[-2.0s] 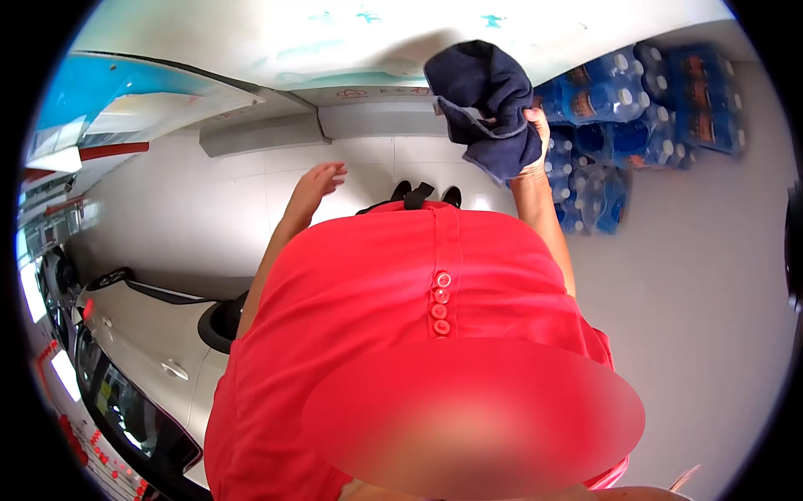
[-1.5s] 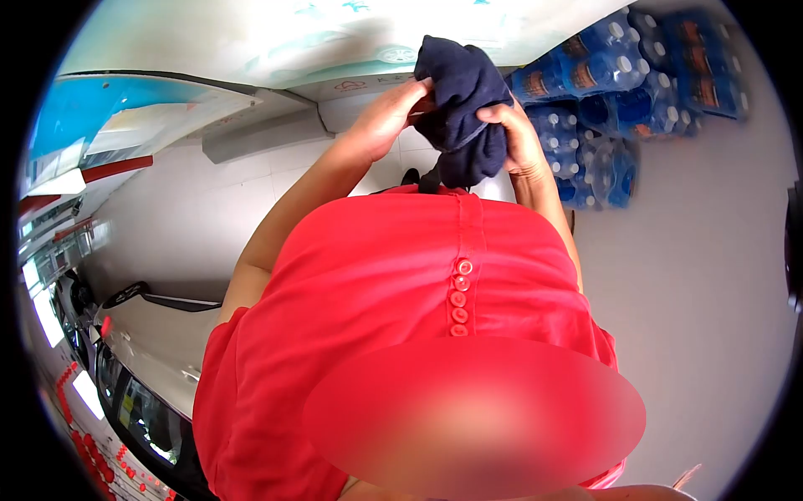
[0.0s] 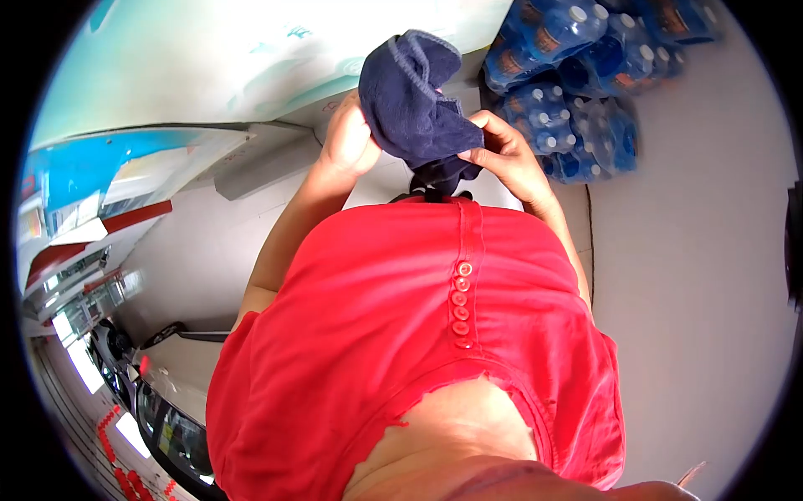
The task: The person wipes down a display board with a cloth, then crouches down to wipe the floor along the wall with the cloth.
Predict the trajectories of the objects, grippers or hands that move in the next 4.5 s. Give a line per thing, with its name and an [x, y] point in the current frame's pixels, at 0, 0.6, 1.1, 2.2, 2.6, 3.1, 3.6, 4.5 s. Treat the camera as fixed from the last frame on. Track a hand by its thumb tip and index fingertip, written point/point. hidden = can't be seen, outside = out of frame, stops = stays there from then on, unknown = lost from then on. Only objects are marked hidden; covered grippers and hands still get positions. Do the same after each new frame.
dark navy cloth: [414, 103] [514, 130] [527, 121] [542, 177] [503, 182] [589, 177] [537, 182] [505, 166]
left hand: [380, 84]/[410, 73] [433, 68]/[451, 56] [489, 70]/[508, 53] [532, 121]/[533, 104] [508, 135]/[512, 134] [496, 128]/[512, 122] [451, 126]/[455, 124] [436, 85]/[437, 89]
right hand: [463, 158]/[462, 138] [589, 149]/[587, 138] [590, 162]/[593, 147] [578, 200]/[532, 154] [518, 186]/[494, 185] [633, 218]/[632, 182] [580, 178]/[556, 157] [576, 201]/[566, 190]

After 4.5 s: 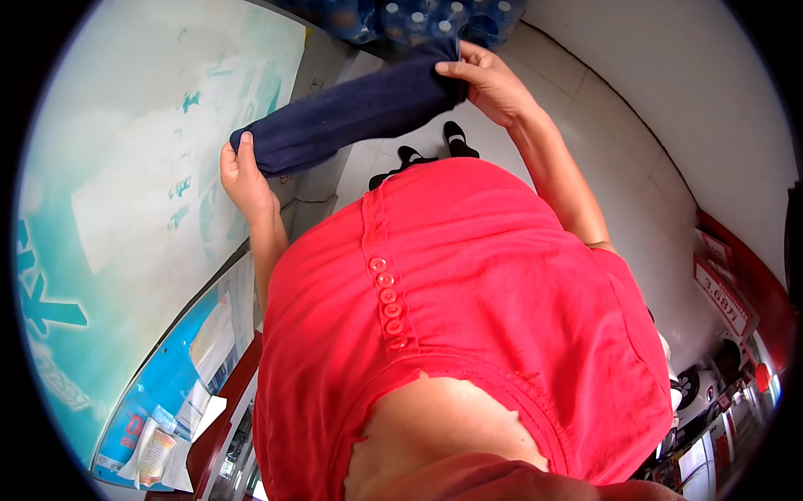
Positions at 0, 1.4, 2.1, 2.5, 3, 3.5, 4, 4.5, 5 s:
dark navy cloth: [349, 113] [376, 95] [334, 3] outside outside outside outside outside outside
left hand: [245, 134]/[251, 134] [321, 121]/[324, 111] [273, 1]/outside outside outside outside outside outside outside
right hand: [443, 59]/[430, 61] [444, 57]/[439, 58] [434, 29]/[431, 17] outside outside [479, 19]/[479, 15] [492, 31]/[494, 29] [489, 35]/[491, 34] [496, 49]/[497, 48]

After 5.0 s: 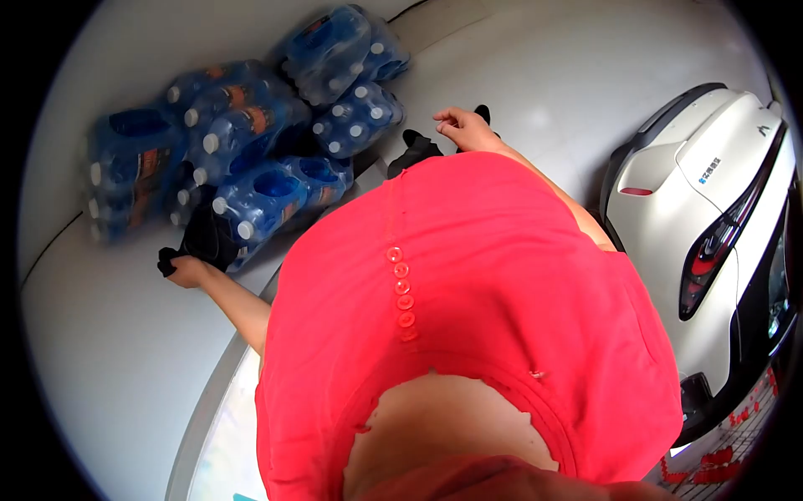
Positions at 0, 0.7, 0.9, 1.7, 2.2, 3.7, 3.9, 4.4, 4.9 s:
dark navy cloth: [205, 240] [219, 219] [202, 231] [479, 36] [592, 34] [621, 43] [623, 37] [609, 22] [602, 41]
left hand: [171, 257]/[168, 254] [233, 230]/[216, 220] [214, 234]/[200, 241] [423, 25]/[424, 28] [609, 50]/[604, 41] [616, 60]/[617, 71] [626, 58]/[627, 69] [625, 67]/[627, 80] [573, 64]/[575, 73]
right hand: [440, 127]/[437, 120] [512, 110]/[507, 103] [523, 105]/[518, 98] [588, 99]/[579, 95] [585, 33]/[559, 33] [630, 37]/[615, 40] [628, 30]/[614, 32] [616, 14]/[603, 17] [608, 35]/[601, 39]

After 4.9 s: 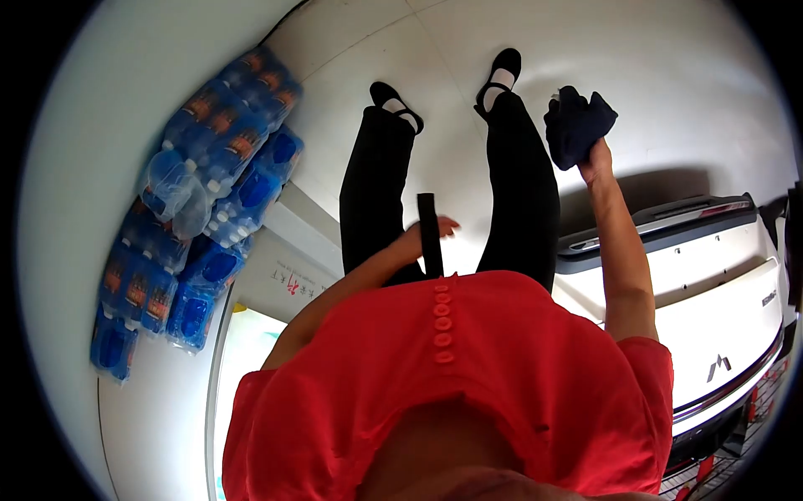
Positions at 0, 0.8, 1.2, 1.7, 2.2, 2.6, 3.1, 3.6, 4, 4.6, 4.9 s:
dark navy cloth: [577, 125] [551, 59] [556, 56] [575, 2] [597, 24] [594, 130] [638, 12] outside outside outside outside
left hand: [450, 228]/[456, 228] [364, 56]/[366, 54] [334, 16]/[334, 11] outside outside outside outside outside outside outside outside
right hand: [595, 122]/[580, 116] [547, 71]/[559, 77] [538, 49]/[562, 67] outside [595, 32]/[612, 29] [589, 129]/[596, 138] [636, 10]/[647, 9] outside outside outside outside

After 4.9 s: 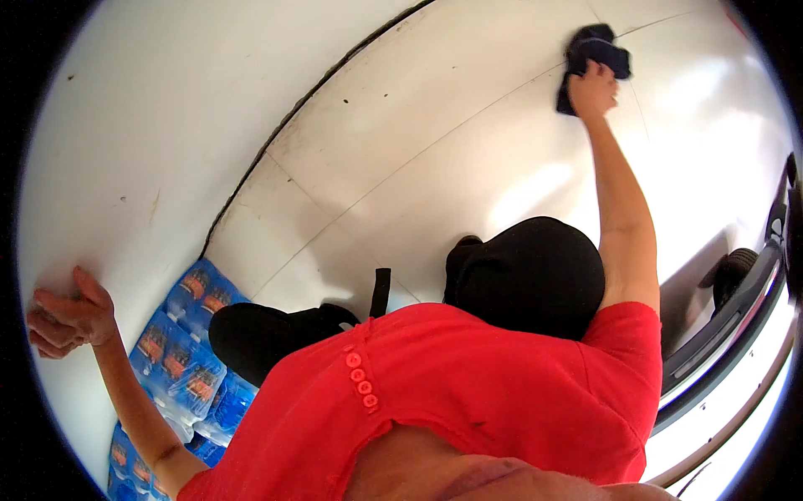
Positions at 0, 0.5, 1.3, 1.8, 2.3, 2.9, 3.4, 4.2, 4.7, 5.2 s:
dark navy cloth: [591, 65] [571, 55] [583, 58] [585, 54] [475, 94] [542, 91] [552, 99] [553, 111] [564, 111] [561, 110]
left hand: [75, 261]/[38, 279] [76, 259]/[39, 278] [75, 254]/[39, 272] [74, 259]/[37, 280] [72, 256]/[39, 278] [74, 252]/[38, 271] [74, 249]/[39, 265] stops
right hand: [591, 77]/[601, 63] [571, 63]/[580, 56] [576, 53]/[587, 46] [577, 53]/[589, 47] [465, 103]/[461, 91] [559, 74]/[556, 58] [572, 78]/[570, 57] [545, 97]/[543, 74] [568, 68]/[574, 65] [554, 72]/[560, 69]

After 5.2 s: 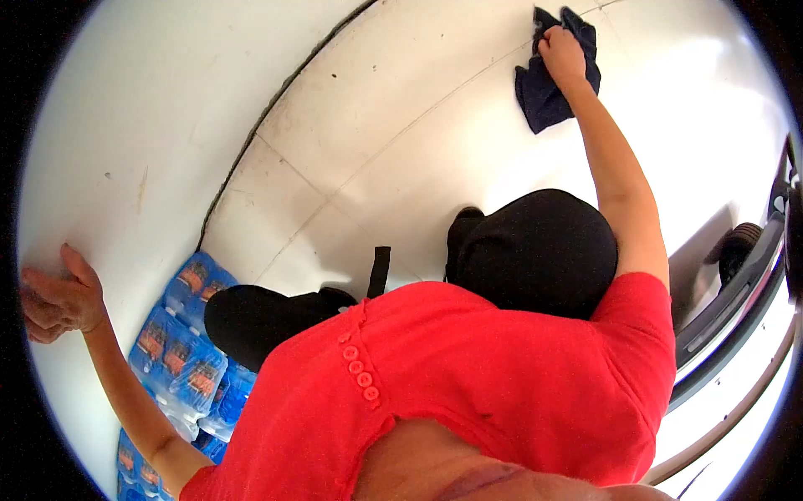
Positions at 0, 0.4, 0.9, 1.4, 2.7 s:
dark navy cloth: [553, 75] [555, 75] [461, 76] [619, 59] [403, 69]
right hand: [543, 37]/[549, 35] [551, 34]/[560, 32] [446, 116]/[431, 104] [590, 28]/[604, 23] [381, 55]/[391, 23]

